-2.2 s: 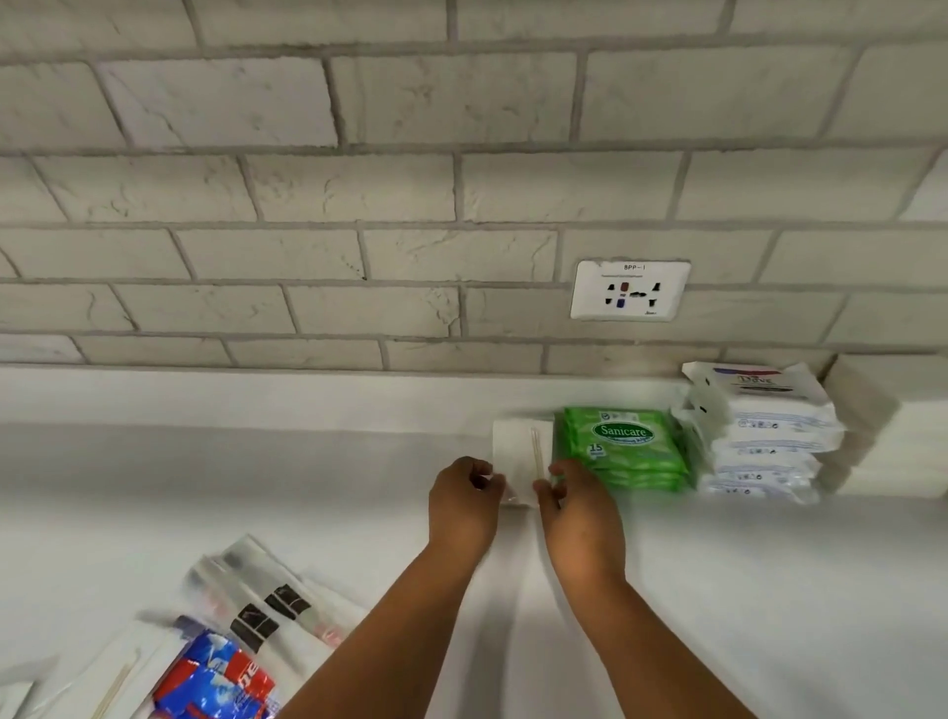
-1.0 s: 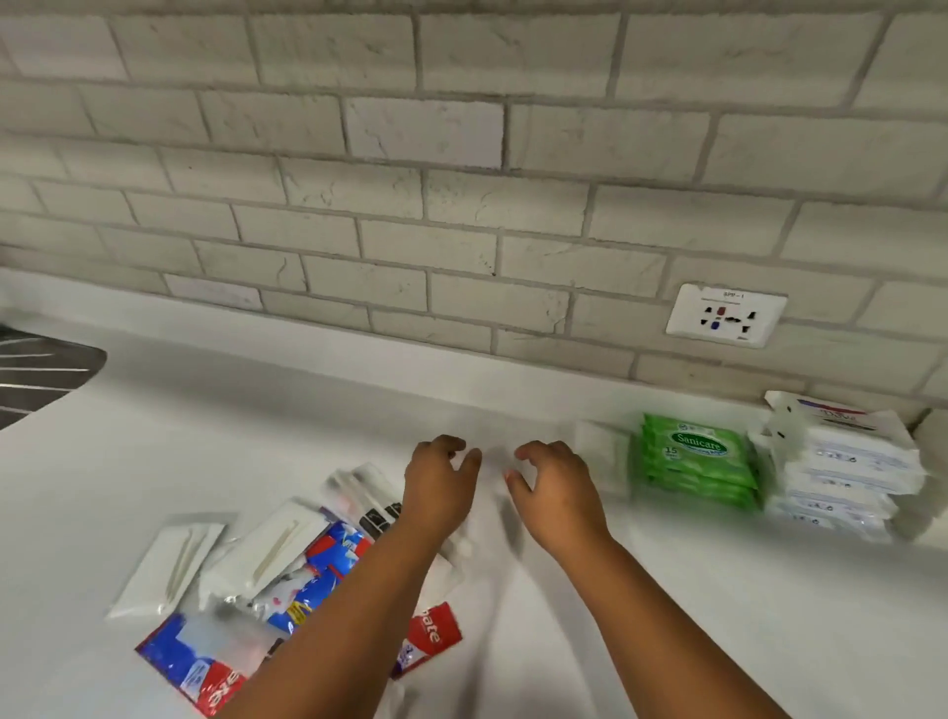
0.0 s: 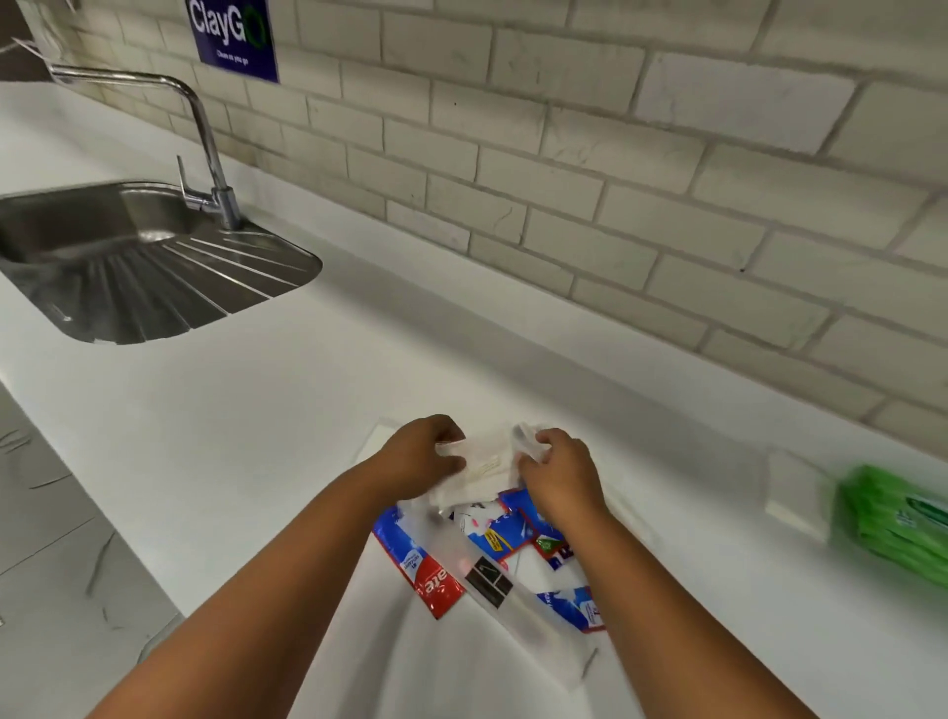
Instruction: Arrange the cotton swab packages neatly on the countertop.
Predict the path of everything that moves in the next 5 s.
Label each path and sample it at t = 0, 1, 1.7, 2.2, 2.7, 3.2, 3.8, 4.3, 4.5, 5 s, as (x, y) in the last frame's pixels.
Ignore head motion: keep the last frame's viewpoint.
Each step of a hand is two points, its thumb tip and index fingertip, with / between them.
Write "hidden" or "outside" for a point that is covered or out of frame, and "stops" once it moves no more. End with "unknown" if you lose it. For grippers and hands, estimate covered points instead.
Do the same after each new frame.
white cotton swab packet: (477, 464) (792, 593) (779, 566) (797, 570) (797, 570) (797, 570) (797, 570) hidden hidden hidden
white cotton swab packet: (376, 440) (376, 440) (376, 440) (376, 440) (407, 458) (406, 444) (554, 454) (778, 579) (774, 569) (770, 573)
left hand: (464, 459)/(459, 443) (766, 569)/(765, 584) (768, 535)/(747, 525) (566, 442)/(553, 446) (384, 447)/(360, 439) (378, 427)/(366, 412) (531, 445)/(522, 433) (777, 588)/(770, 567) (775, 573)/(774, 559) (770, 543)/(749, 523)
right hand: (523, 448)/(538, 431) (830, 609)/(848, 598) (841, 566)/(845, 552) (624, 477)/(630, 454) (415, 453)/(433, 449) (402, 441)/(426, 433) (575, 466)/(592, 454) (833, 609)/(852, 601) (837, 602)/(849, 592) (845, 579)/(849, 567)

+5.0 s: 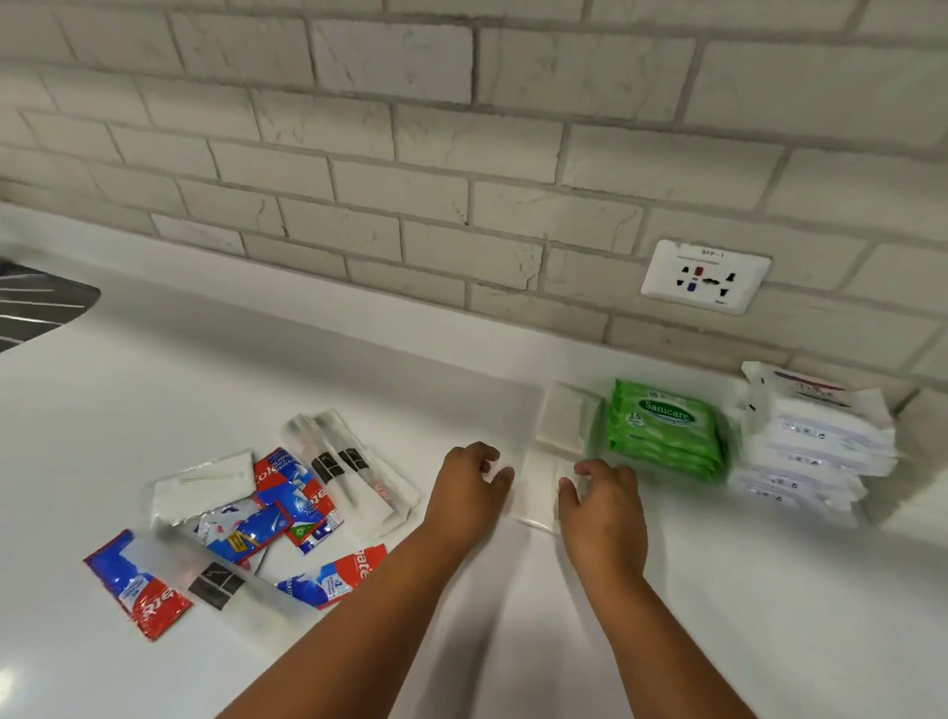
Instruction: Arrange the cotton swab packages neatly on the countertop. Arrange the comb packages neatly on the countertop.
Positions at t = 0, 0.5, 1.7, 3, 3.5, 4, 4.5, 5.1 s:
white cotton swab packet: (203, 488) (259, 476) (253, 412) (547, 480) (554, 479) stops
clear comb package with black label: (326, 467) (326, 467) (326, 467) (326, 467) (326, 467) (326, 466) (339, 424) (481, 419)
left hand: (508, 465)/(497, 452) (238, 464)/(232, 448) (183, 428)/(164, 410) (518, 478)/(509, 473) (409, 429)/(402, 430) (325, 456)/(302, 470) (324, 419)/(325, 421) (459, 424)/(468, 415)
right hand: (568, 477)/(576, 465) (332, 460)/(339, 437) (239, 414)/(253, 414) (573, 491)/(582, 475) (494, 464)/(495, 448) (324, 481)/(350, 455) (345, 448)/(350, 454) (477, 439)/(471, 434)

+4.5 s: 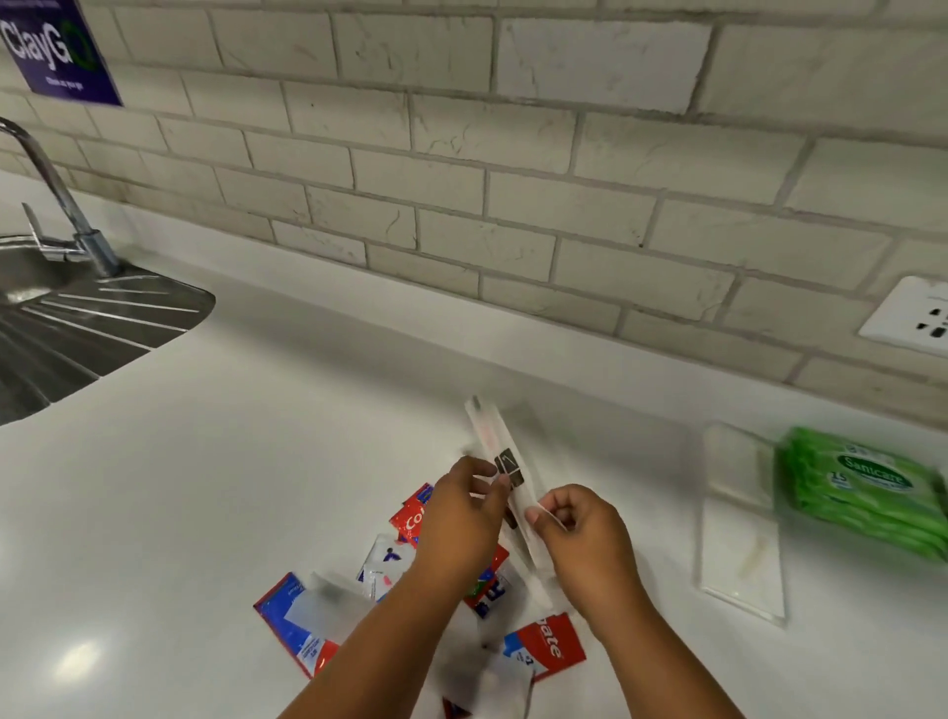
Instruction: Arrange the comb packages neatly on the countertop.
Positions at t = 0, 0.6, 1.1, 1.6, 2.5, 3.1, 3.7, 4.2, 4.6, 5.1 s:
clear comb package with black label: (510, 468) (647, 471) (661, 475) stops
clear comb package with black label: (518, 498) (518, 498) (518, 498) (518, 498) (547, 476) (627, 455) stops
clear comb package with black label: (452, 667) (452, 667) (452, 667) (452, 667) (452, 667) (452, 667) (452, 667) (452, 667) (413, 644) (447, 614)
left hand: (505, 467)/(498, 466) (631, 475)/(640, 465) (637, 446)/(635, 448) (505, 437)/(500, 451) (550, 480)/(533, 473) (623, 459)/(611, 448) (618, 456)/(619, 440) (567, 448)/(559, 437) (433, 520)/(433, 518) (349, 513)/(340, 493)
right hand: (531, 503)/(538, 511) (663, 499)/(649, 490) (647, 547)/(647, 528) (635, 523)/(634, 509) (553, 517)/(562, 522) (659, 514)/(663, 507) (653, 479)/(648, 468) (593, 494)/(600, 464) (438, 636)/(452, 601) (461, 626)/(476, 611)

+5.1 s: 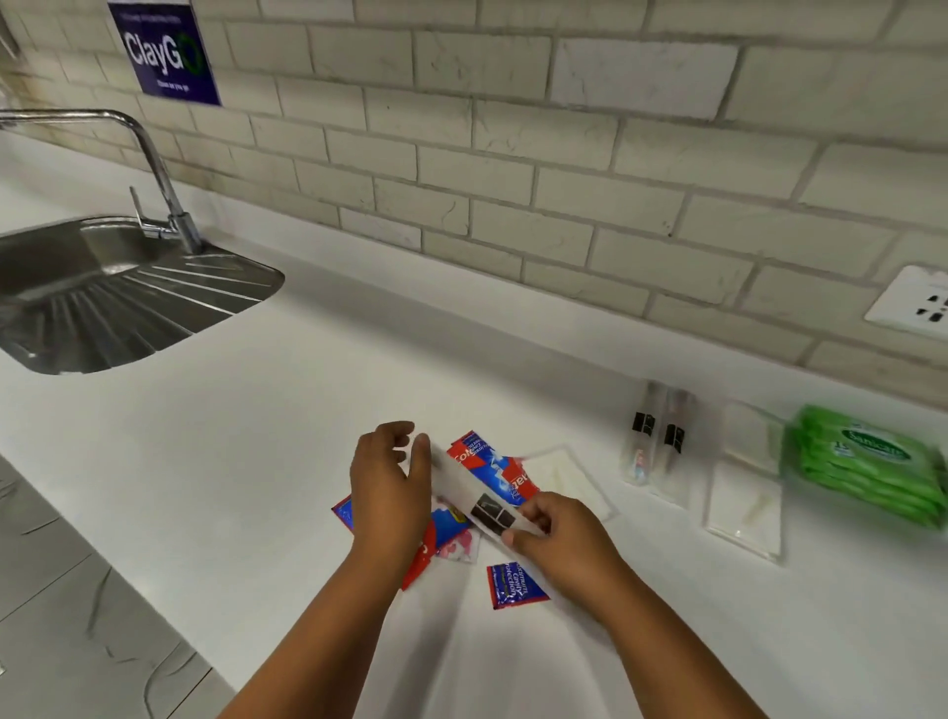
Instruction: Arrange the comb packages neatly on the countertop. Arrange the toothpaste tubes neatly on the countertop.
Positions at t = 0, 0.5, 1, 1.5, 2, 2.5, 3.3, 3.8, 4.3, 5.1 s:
white cotton swab packet: (567, 480) (567, 480) (567, 480) (567, 480) (580, 485) (589, 488) (766, 498) (755, 505) stops
clear comb package with black label: (493, 514) (620, 443) (675, 411) (669, 418) (662, 425) stops
left hand: (417, 432)/(407, 420) (608, 451)/(605, 456) (666, 416)/(654, 414) (652, 417)/(642, 408) (568, 462)/(543, 437) (584, 474)/(574, 437) (735, 480)/(728, 463) (727, 481)/(716, 472) (686, 445)/(672, 446) (471, 456)/(456, 433)
right hand: (502, 530)/(514, 522) (607, 464)/(613, 465) (684, 430)/(677, 424) (665, 439)/(657, 439) (582, 485)/(606, 474) (585, 505)/(616, 479) (788, 514)/(795, 517) (783, 514)/(793, 513) (776, 478)/(787, 464) (500, 488)/(518, 468)

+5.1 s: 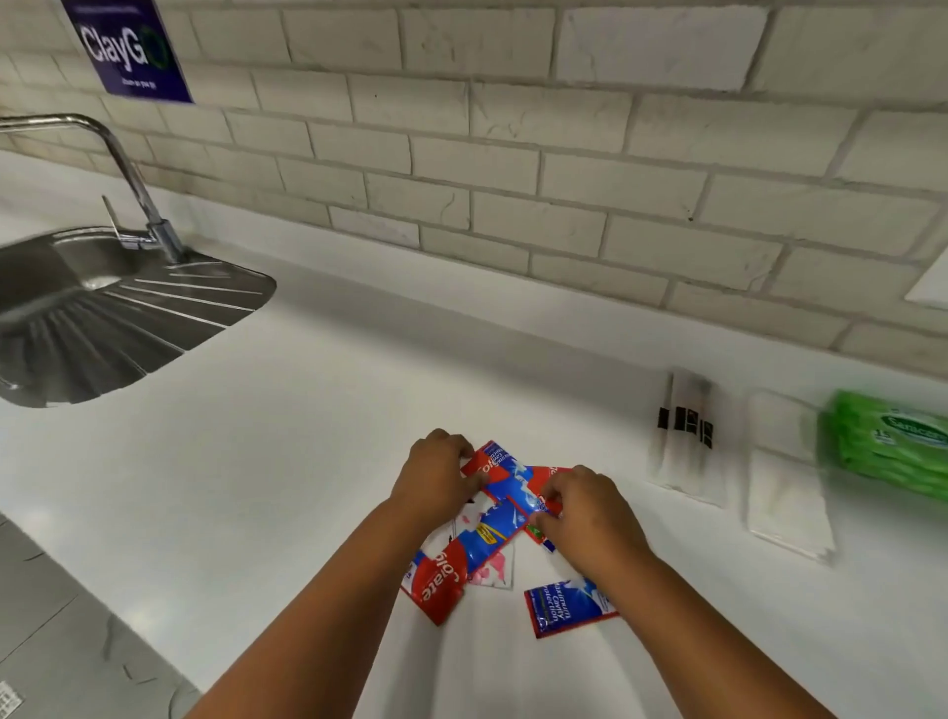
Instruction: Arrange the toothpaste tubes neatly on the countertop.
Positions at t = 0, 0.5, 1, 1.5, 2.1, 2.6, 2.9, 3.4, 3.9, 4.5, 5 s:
red and blue Colgate toothpaste sachet: (508, 488) (512, 477) (569, 406) (584, 392) (607, 367) (609, 358) (604, 363) (604, 363) (604, 363) (604, 363) hidden
red and blue Colgate toothpaste sachet: (525, 484) (525, 484) (525, 484) (525, 484) (525, 484) (525, 484) (525, 484) (519, 472) (531, 425) (588, 382) (609, 360)
left hand: (490, 471)/(471, 447) (481, 449)/(466, 440) (541, 385)/(531, 379) (558, 392)/(572, 388) (577, 371)/(592, 354) (569, 365)/(579, 349) (536, 409)/(536, 408) (505, 471)/(499, 435) (527, 383)/(521, 362) (549, 355)/(547, 357) (572, 350)/(571, 346)
right hand: (524, 506)/(540, 481) (539, 495)/(545, 487) (593, 412)/(606, 406) (601, 400)/(597, 400) (612, 380)/(611, 375) (606, 372)/(609, 369) (562, 418)/(571, 406) (534, 486)/(553, 462) (537, 451)/(547, 449) (611, 387)/(620, 387) (638, 360)/(655, 356)

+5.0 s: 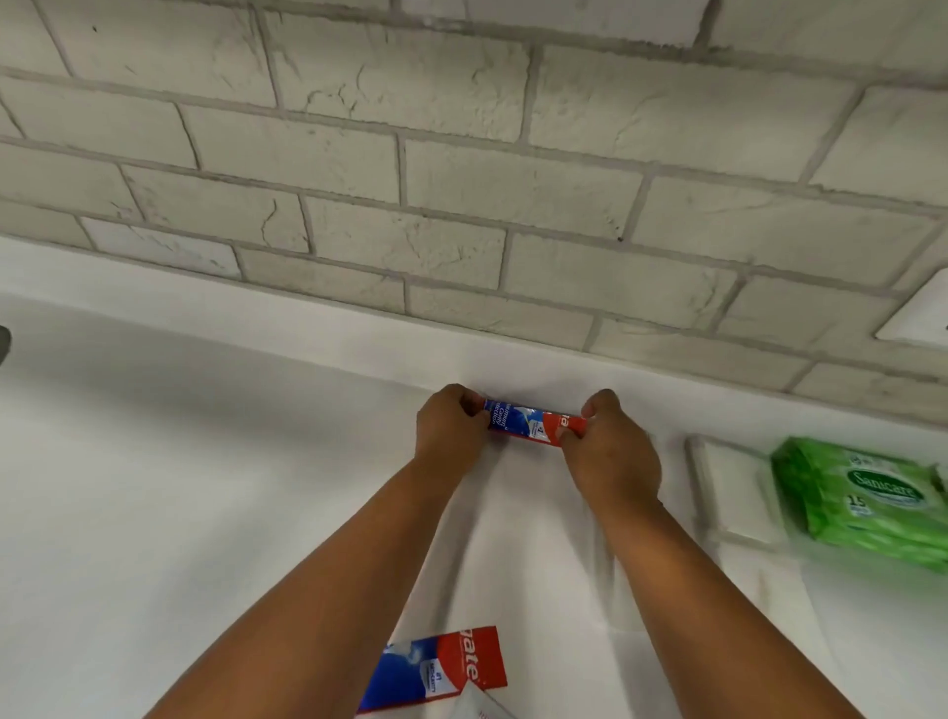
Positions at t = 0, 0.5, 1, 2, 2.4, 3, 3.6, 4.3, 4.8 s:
red and blue Colgate sachet with yellow mark: outside outside outside outside (382, 695) (498, 506) (529, 418) stops
left hand: (480, 410)/(478, 403) (487, 401)/(483, 395) (471, 429)/(467, 428) outside outside (429, 537)/(427, 527) (481, 406)/(478, 400) (498, 428)/(495, 396) (490, 428)/(476, 402)
right hand: (567, 422)/(588, 415) (562, 432)/(579, 417) (504, 453)/(516, 438) outside/(405, 712) outside (563, 530)/(573, 525) (573, 425)/(575, 414) (548, 435)/(549, 414) (518, 455)/(523, 424)

